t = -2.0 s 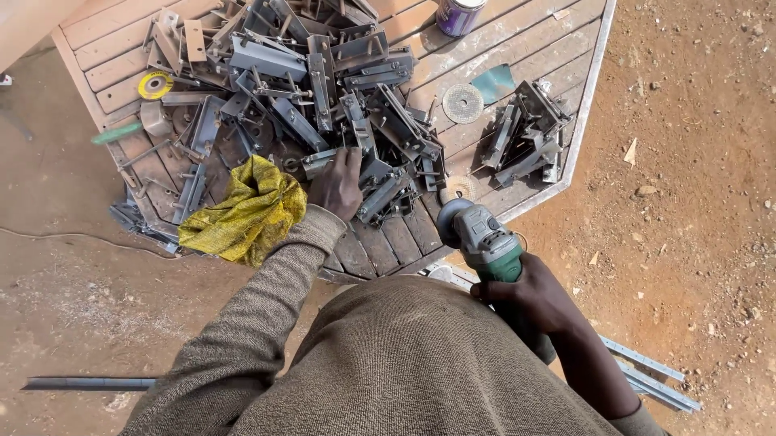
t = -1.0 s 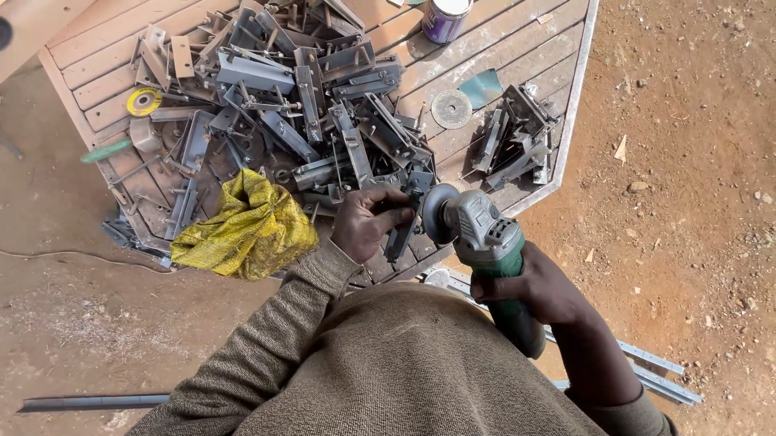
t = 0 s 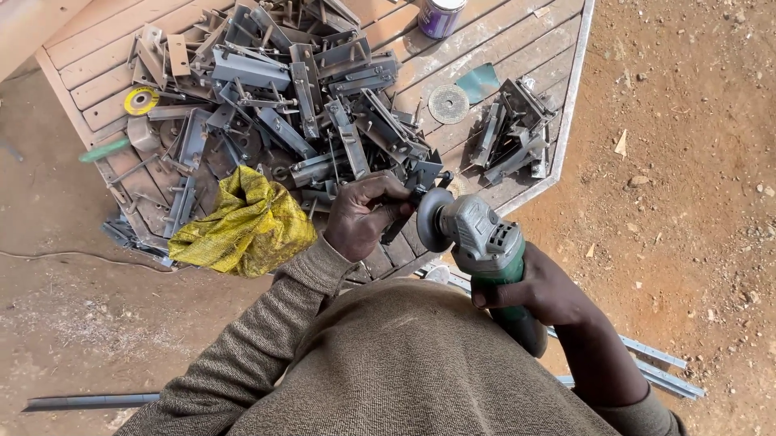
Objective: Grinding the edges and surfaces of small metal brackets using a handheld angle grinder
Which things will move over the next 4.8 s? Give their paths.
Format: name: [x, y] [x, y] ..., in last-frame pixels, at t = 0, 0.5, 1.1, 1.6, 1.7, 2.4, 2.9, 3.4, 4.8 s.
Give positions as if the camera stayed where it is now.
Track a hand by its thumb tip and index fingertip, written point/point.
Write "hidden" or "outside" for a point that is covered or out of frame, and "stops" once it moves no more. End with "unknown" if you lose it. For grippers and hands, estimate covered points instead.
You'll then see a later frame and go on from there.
grey metal angle bracket with bolts: [410, 201] [412, 202] [405, 191] [406, 197] [395, 197] [388, 168] [399, 166] [382, 170] [406, 198]
left hand: [413, 200]/[410, 200] [417, 205]/[415, 204] [403, 195]/[397, 192] [408, 196]/[405, 190] [398, 182]/[395, 179] [361, 156]/[359, 157] [366, 157]/[364, 158] [354, 159]/[349, 160] [406, 208]/[409, 213]

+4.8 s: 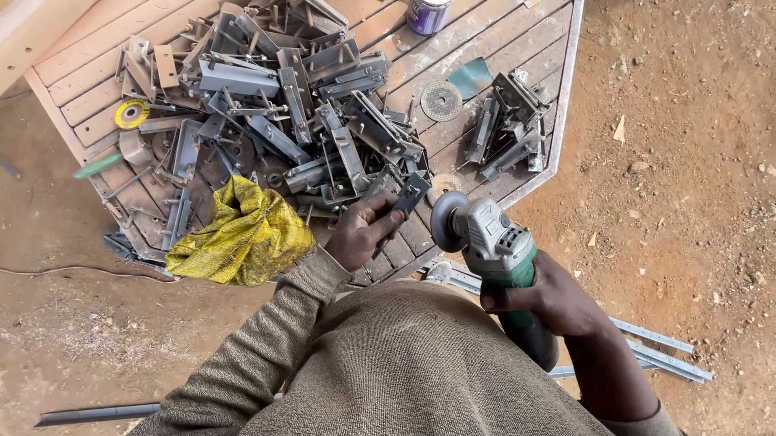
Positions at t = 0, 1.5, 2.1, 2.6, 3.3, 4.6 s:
green and grey angle grinder: [502, 258] [498, 262] [510, 257] [512, 264] [509, 273] [517, 273]
grey metal angle bracket with bolts: [401, 203] [395, 192] [412, 191] [422, 199] stops
left hand: [401, 213]/[405, 218] [403, 216]/[409, 219] [416, 208]/[417, 211] [429, 218]/[428, 222] [430, 216]/[422, 224] [429, 225]/[427, 228]
right hand: [485, 308]/[481, 273] [472, 301]/[478, 270] [479, 313]/[478, 276] [491, 317]/[484, 271] [491, 327]/[481, 285] [492, 327]/[484, 281]

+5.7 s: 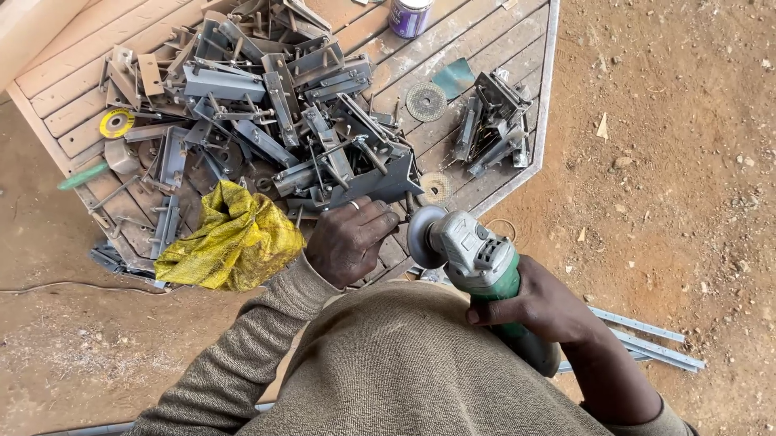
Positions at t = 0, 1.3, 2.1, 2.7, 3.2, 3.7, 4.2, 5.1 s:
green and grey angle grinder: [486, 266] [483, 258] [500, 259] [502, 261] [498, 260] [498, 263] [497, 263] [486, 227]
grey metal angle bracket with bolts: [378, 185] [383, 185] [381, 208] [370, 216] [358, 226] [356, 240] [353, 237] [351, 220]
left hand: [390, 226]/[396, 227] [395, 221]/[396, 223] [385, 202]/[386, 209] [347, 202]/[337, 200] [355, 210]/[374, 188] [349, 205]/[364, 210] [369, 227]/[375, 223] [363, 206]/[359, 200]
right hand: [465, 316]/[460, 274] [466, 310]/[463, 276] [482, 311]/[480, 278] [481, 304]/[482, 279] [481, 305]/[484, 285] [479, 305]/[481, 277] [480, 306]/[482, 278] [453, 266]/[466, 249]

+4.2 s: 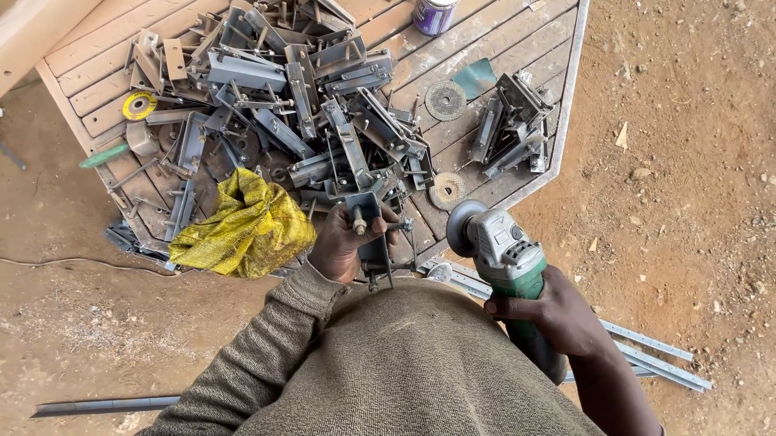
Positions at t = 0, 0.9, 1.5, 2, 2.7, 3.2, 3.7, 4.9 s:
green and grey angle grinder: [513, 268] [504, 231] [484, 245] [484, 247] [502, 273] [502, 278] [500, 275] [498, 271]
grey metal angle bracket with bolts: [370, 233] [369, 216] [384, 213] [391, 213] [422, 224] [426, 223] [420, 222] [420, 220]
left hand: [387, 224]/[392, 219] [381, 202]/[377, 196] [399, 219]/[389, 206] [402, 219]/[393, 209] [430, 228]/[426, 214] [437, 227]/[432, 215] [428, 226]/[425, 214] [426, 220]/[422, 211]
right hand: [493, 310]/[496, 282] [469, 268]/[483, 251] [451, 283]/[481, 251] [450, 285]/[480, 255] [465, 302]/[493, 281] [469, 306]/[495, 286] [466, 303]/[493, 284] [468, 300]/[492, 281]

